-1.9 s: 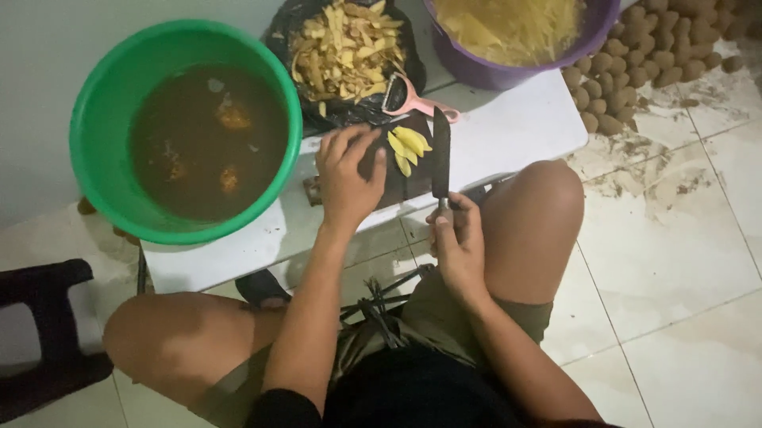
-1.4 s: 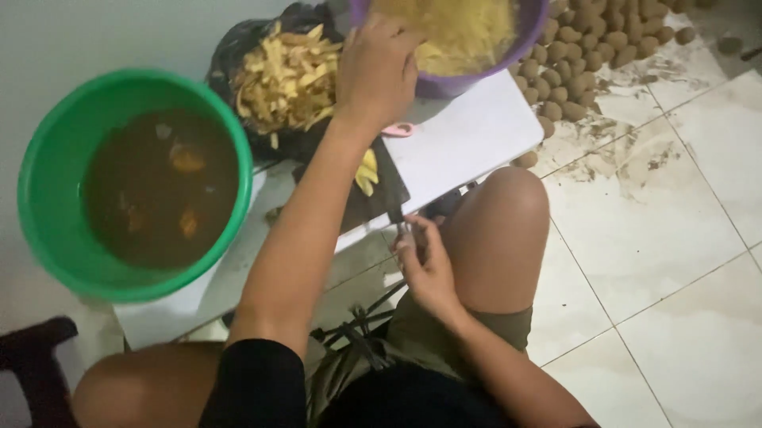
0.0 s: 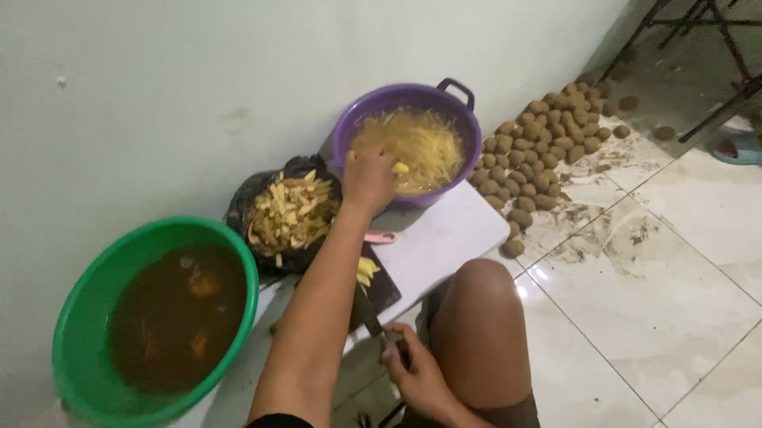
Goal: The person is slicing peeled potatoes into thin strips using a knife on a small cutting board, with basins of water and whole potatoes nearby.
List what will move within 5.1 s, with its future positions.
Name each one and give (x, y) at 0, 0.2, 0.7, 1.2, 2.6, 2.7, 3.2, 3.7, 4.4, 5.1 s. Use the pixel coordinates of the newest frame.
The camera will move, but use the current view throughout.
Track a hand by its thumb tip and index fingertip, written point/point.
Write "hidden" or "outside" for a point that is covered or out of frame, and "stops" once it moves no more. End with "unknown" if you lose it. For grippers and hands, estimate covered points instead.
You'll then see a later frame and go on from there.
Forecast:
kitchen knife: (374, 326) (374, 324) (362, 323) (351, 331) (348, 332) (347, 332) (347, 335) stops
peeled potato piece: (399, 169) (374, 171) (302, 307) (313, 311) (328, 309) stops
left hand: (390, 174)/(398, 164) (377, 179)/(371, 166) (310, 306)/(297, 306) (321, 311)/(315, 311) (323, 312)/(319, 302) stops
right hand: (389, 349)/(385, 329) (388, 347)/(384, 328) (380, 354)/(376, 332) (366, 369)/(365, 341) (364, 374)/(360, 342) (364, 373)/(360, 341) (362, 376)/(357, 344) (363, 376)/(354, 344) (358, 377)/(353, 356) (358, 377)/(351, 356)

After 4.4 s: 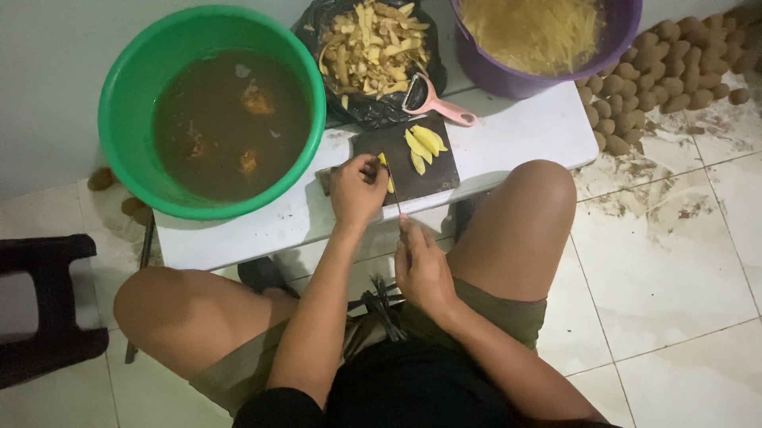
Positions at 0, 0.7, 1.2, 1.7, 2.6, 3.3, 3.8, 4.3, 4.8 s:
right hand: (401, 243)/(402, 223) (400, 243)/(399, 222) (398, 239)/(399, 216) (399, 235)/(399, 211) (400, 244)/(400, 218) (396, 238)/(395, 218) (397, 234)/(395, 212) stops

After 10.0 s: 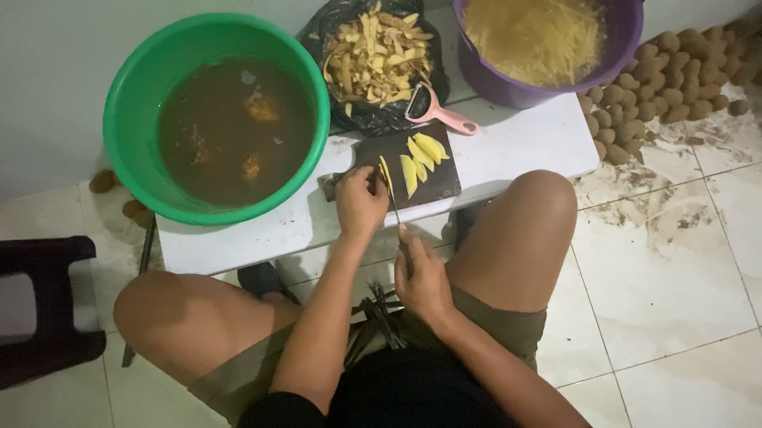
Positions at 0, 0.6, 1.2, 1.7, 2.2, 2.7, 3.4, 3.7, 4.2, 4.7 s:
right hand: (402, 257)/(400, 236) (399, 257)/(399, 230) (397, 253)/(396, 234) (395, 242)/(395, 223) (402, 260)/(401, 240) (403, 256)/(404, 237) (397, 257)/(397, 234) (394, 256)/(396, 246) (394, 248)/(394, 226) (402, 257)/(401, 240)

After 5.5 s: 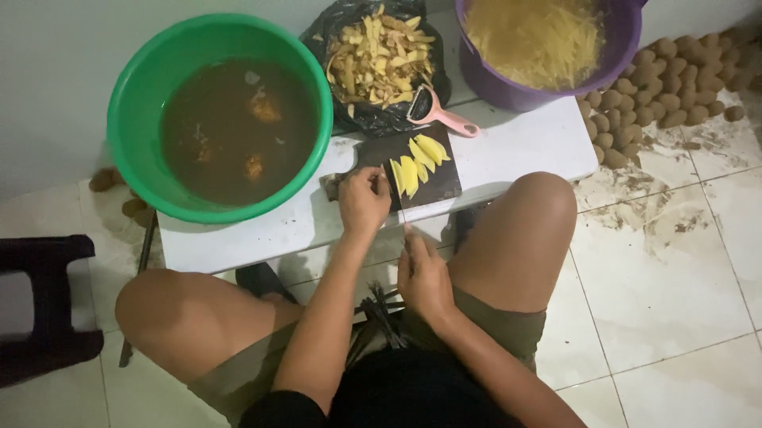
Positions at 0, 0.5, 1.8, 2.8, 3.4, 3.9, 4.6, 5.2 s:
left hand: (379, 177)/(378, 174) (378, 179)/(374, 173) (377, 182)/(373, 173) (376, 185)/(372, 174) (378, 186)/(373, 176) (377, 180)/(376, 176) (378, 177)/(379, 173) (404, 175)/(385, 167)
right hand: (406, 254)/(406, 235) (403, 257)/(403, 235) (402, 255)/(401, 236) (402, 257)/(400, 232) (400, 256)/(398, 235) (399, 246)/(398, 221) (415, 251)/(416, 228) (415, 251)/(414, 227)

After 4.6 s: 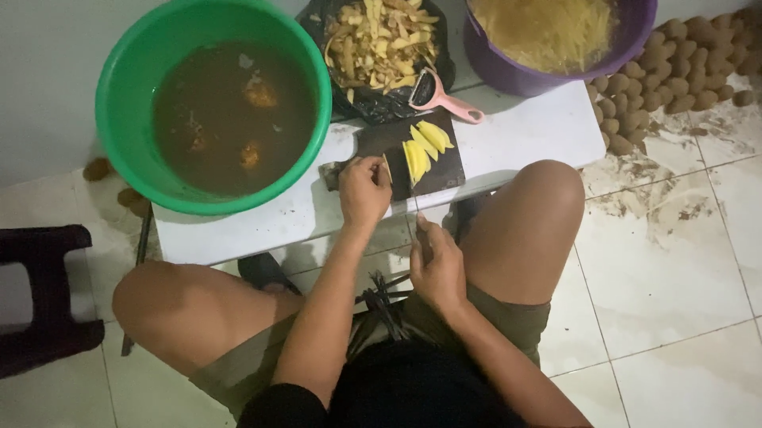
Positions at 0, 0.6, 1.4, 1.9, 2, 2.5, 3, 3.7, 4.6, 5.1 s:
kitchen knife: (416, 199) (415, 197) (415, 196) (417, 193) (417, 192) (438, 190) (415, 192) (413, 193) (400, 204) (399, 203)
left hand: (379, 167)/(380, 162) (405, 164)/(385, 156) (397, 153)/(390, 135) (387, 152)/(378, 131) (378, 153)/(370, 133) (400, 150)/(395, 138) (366, 163)/(367, 156) (380, 175)/(375, 176) stops
right hand: (416, 242)/(418, 220) (416, 243)/(415, 218) (419, 242)/(416, 215) (425, 242)/(418, 215) (427, 239)/(417, 212) (434, 226)/(444, 193) (417, 236)/(419, 205) (417, 236)/(419, 209) (407, 249)/(408, 223) (406, 250)/(405, 225)

